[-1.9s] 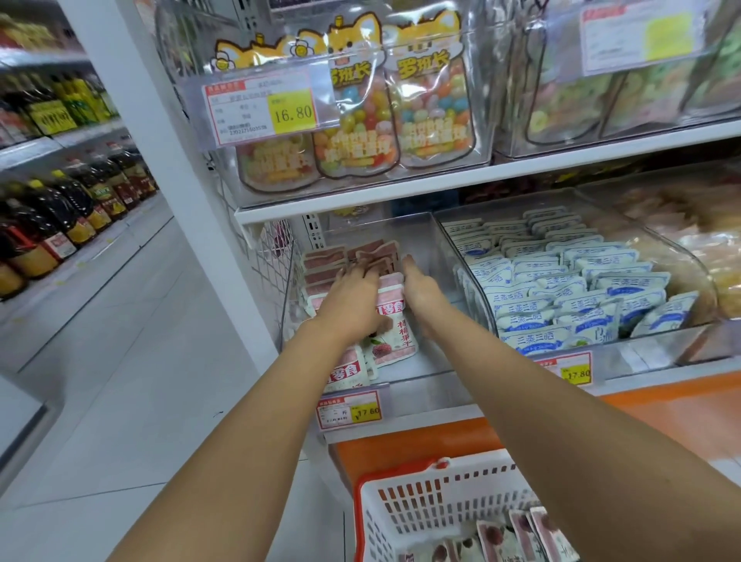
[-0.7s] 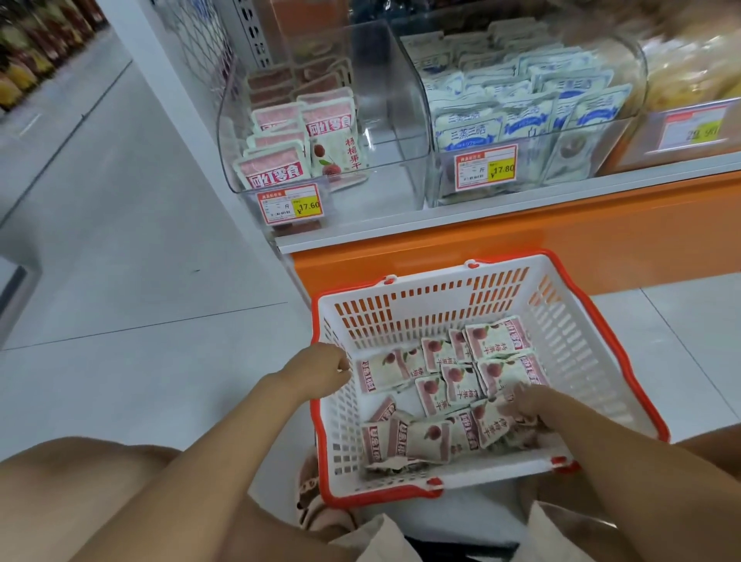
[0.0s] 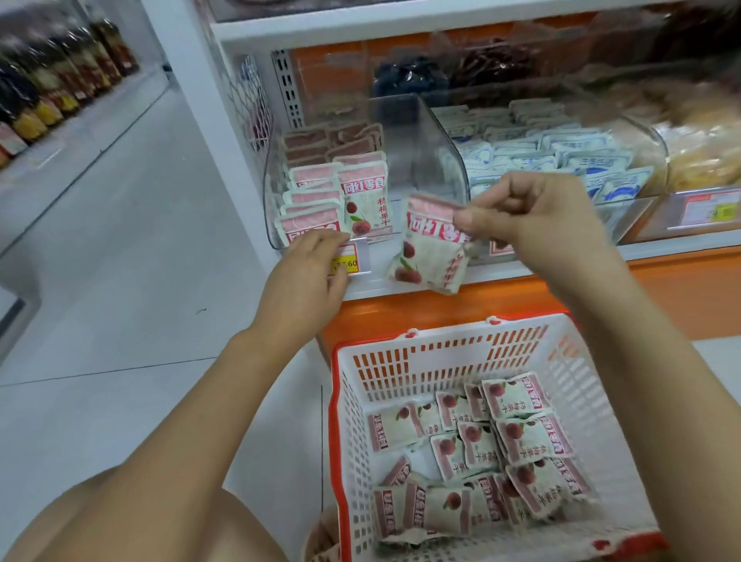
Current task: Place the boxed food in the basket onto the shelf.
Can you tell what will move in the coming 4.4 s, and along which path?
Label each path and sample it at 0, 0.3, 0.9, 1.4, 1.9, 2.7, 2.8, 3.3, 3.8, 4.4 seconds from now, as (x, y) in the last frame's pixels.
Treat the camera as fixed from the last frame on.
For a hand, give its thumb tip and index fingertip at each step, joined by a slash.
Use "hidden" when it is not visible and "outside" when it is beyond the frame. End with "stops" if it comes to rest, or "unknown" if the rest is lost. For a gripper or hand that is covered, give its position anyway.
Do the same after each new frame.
pink and white dried fruit packet: (432, 245) (390, 179) (368, 219) (368, 219) (368, 219) (368, 219) (368, 219) hidden hidden hidden
pink and white dried fruit packet: (533, 438) (533, 438) (533, 438) (533, 438) (519, 422) (439, 347) (436, 315) (384, 207) (372, 231) (372, 231)
left hand: (345, 262)/(345, 230) (347, 263)/(347, 223) (355, 280)/(349, 233) (366, 396)/(364, 408) (360, 416)/(351, 426) (356, 292)/(362, 273) (347, 274)/(350, 247) (346, 273)/(336, 223) (350, 299)/(344, 249) (356, 386)/(357, 376)
right hand: (451, 221)/(468, 217) (404, 153)/(407, 158) (382, 173)/(393, 160) (514, 418)/(524, 433) (517, 412)/(520, 430) (445, 351)/(448, 355) (449, 327)/(441, 315) (390, 224)/(394, 208) (388, 195)/(405, 193) (498, 407)/(501, 407)

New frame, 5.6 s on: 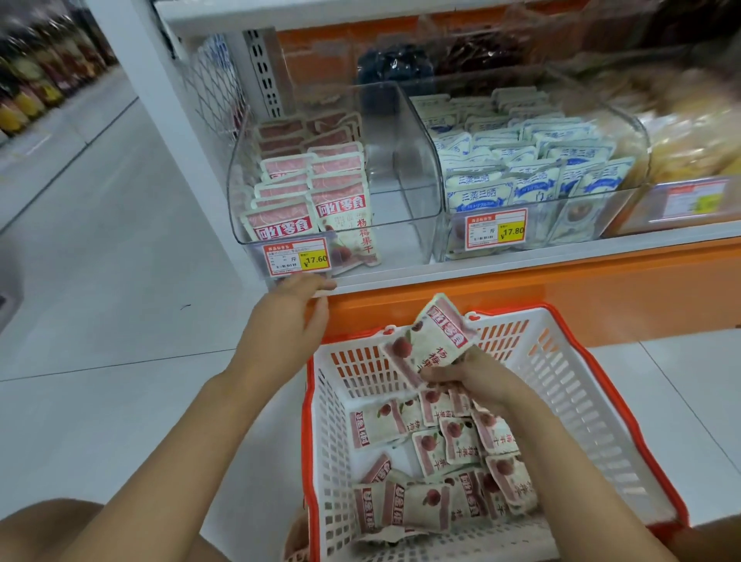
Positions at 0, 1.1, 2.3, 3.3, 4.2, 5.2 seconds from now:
pink and white dried fruit packet: (431, 340) (342, 232) (348, 231) (348, 231) hidden hidden
pink and white dried fruit packet: (496, 431) (496, 431) (490, 433) (383, 323) (365, 223) (350, 232)
left hand: (328, 291)/(335, 275) (310, 268)/(288, 214) (340, 394)/(340, 399) (400, 306)/(406, 288) (319, 204)/(317, 203) (334, 263)/(333, 281)
right hand: (421, 376)/(422, 365) (369, 221)/(369, 213) (472, 394)/(464, 404) (395, 342)/(376, 312) (362, 225)/(385, 220) (386, 223)/(394, 230)

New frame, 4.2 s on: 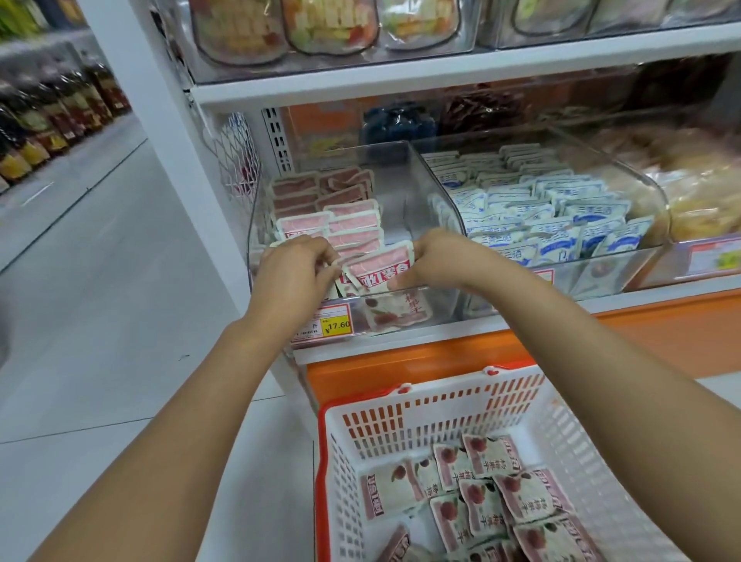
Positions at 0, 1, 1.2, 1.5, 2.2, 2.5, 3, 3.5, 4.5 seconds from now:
pink and white dried fruit packet: (388, 286) (373, 294) stops
pink and white dried fruit packet: (492, 454) (492, 454) (492, 454) (489, 452) (471, 457) (457, 450) (434, 395) (343, 228) (298, 286)
left hand: (339, 266)/(337, 266) (362, 333)/(359, 351) (376, 438)/(373, 440) (366, 471)/(357, 482) (365, 462)/(354, 480) (370, 456)/(355, 479) (334, 295)/(319, 284) (330, 325)/(303, 314) (308, 326)/(291, 319)
right hand: (385, 288)/(406, 280) (416, 292)/(423, 297) (451, 382)/(460, 395) (500, 448)/(510, 449) (471, 463)/(505, 460) (458, 464)/(473, 447) (439, 407)/(440, 390) (355, 242)/(363, 224) (300, 290)/(327, 272)

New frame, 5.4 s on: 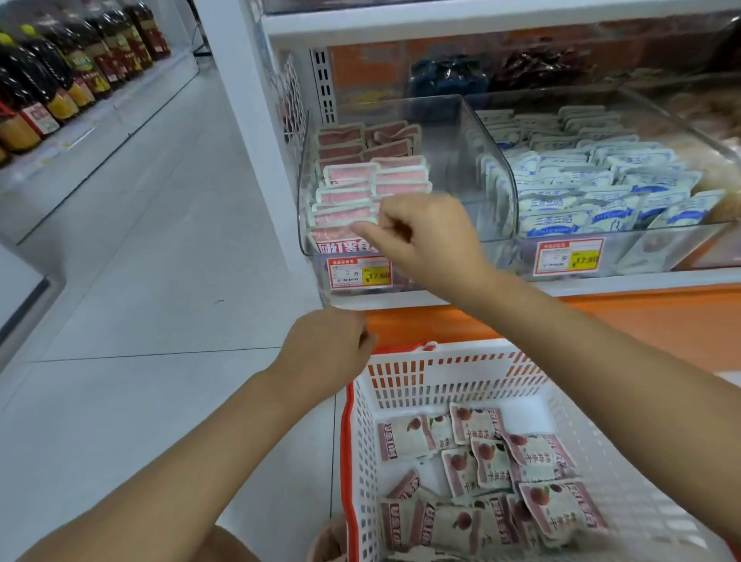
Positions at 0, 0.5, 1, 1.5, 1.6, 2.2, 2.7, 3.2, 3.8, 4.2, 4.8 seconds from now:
pink and white dried fruit packet: (476, 423) (475, 420) (463, 427) (466, 389) (474, 364) (464, 133) (436, 161) (432, 151) stops
pink and white dried fruit packet: (540, 454) (540, 454) (540, 454) (540, 454) (540, 454) (540, 454) (540, 454) (540, 454) (540, 454) (528, 437) (511, 425)
left hand: (383, 323)/(366, 335) (380, 409)/(365, 425) (381, 399)/(370, 417) (410, 363)/(396, 375) (434, 324)/(414, 344) (402, 204)/(394, 208) (403, 208)/(399, 216) (398, 207)/(400, 204) (403, 403)/(387, 422) (391, 421)/(381, 435) (396, 411)/(379, 432)
right hand: (354, 224)/(392, 242) (480, 415)/(491, 421) (457, 433)/(489, 435) (475, 393)/(475, 383) (485, 369)/(485, 357) (475, 102)/(483, 94) (439, 108)/(435, 115) (442, 130)/(443, 130) (516, 407)/(524, 418) (541, 446)/(553, 436) (515, 425)/(530, 442)

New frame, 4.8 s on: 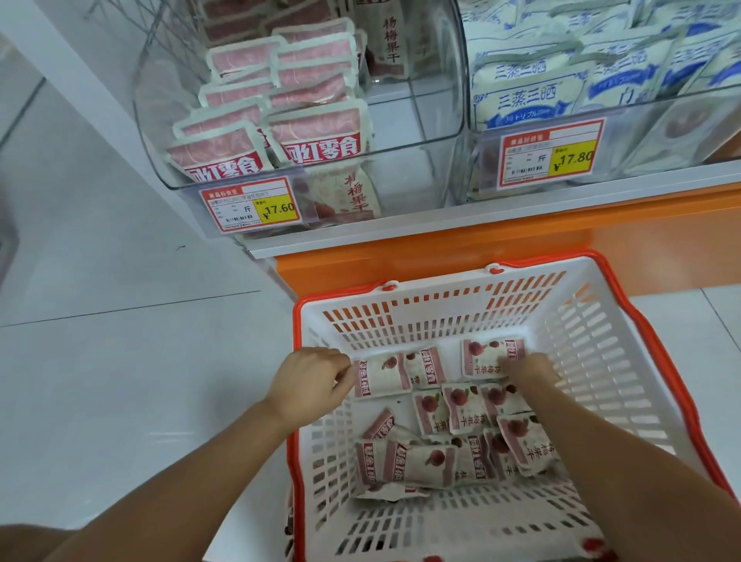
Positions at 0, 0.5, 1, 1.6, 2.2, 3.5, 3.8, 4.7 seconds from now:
pink and white dried fruit packet: (492, 358) (463, 353) (429, 58) (375, 20) (370, 24) stops
pink and white dried fruit packet: (529, 440) (529, 440) (529, 440) (529, 440) (529, 440) (529, 440) (521, 443) (464, 395)
left hand: (350, 362)/(333, 385) (363, 335)/(351, 359) (293, 170)/(300, 111) (267, 128)/(299, 119) (273, 123)/(306, 123) (350, 383)/(338, 396) (350, 377)/(336, 395) (373, 322)/(370, 327)
right hand: (497, 357)/(513, 374) (467, 345)/(476, 337) (438, 72)/(472, 57) outside outside (523, 404)/(544, 411) (509, 420)/(534, 422) (468, 390)/(495, 381)

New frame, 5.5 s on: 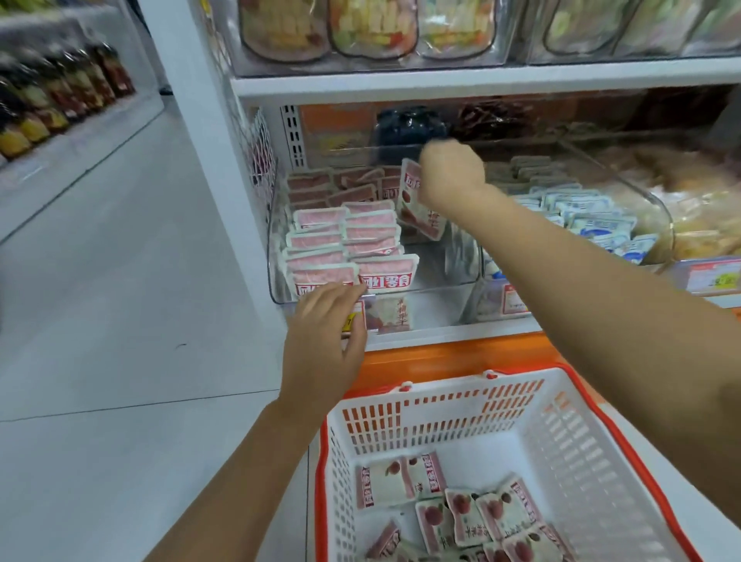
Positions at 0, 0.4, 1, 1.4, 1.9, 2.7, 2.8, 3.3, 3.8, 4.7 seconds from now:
pink and white dried fruit packet: (420, 200) (407, 212) (402, 209) (402, 209) (402, 209) (402, 209) (402, 209) (402, 209) hidden hidden
pink and white dried fruit packet: (508, 509) (508, 509) (508, 509) (508, 509) (507, 507) (459, 430) (462, 397) (462, 199) (410, 216) (415, 230)
left hand: (360, 311)/(363, 289) (361, 309)/(364, 288) (380, 335)/(380, 297) (374, 437)/(364, 454) (371, 470)/(359, 493) (405, 418)/(396, 432) (407, 372)/(404, 382) (364, 311)/(369, 288) (365, 305)/(369, 287) (406, 378)/(410, 364)
right hand: (434, 177)/(432, 171) (410, 179)/(408, 179) (405, 215)/(420, 230) (475, 422)/(484, 429) (521, 523)/(536, 497) (462, 442)/(470, 423) (464, 411)/(475, 397) (457, 207)/(478, 195) (405, 194)/(408, 188) (420, 301)/(447, 309)

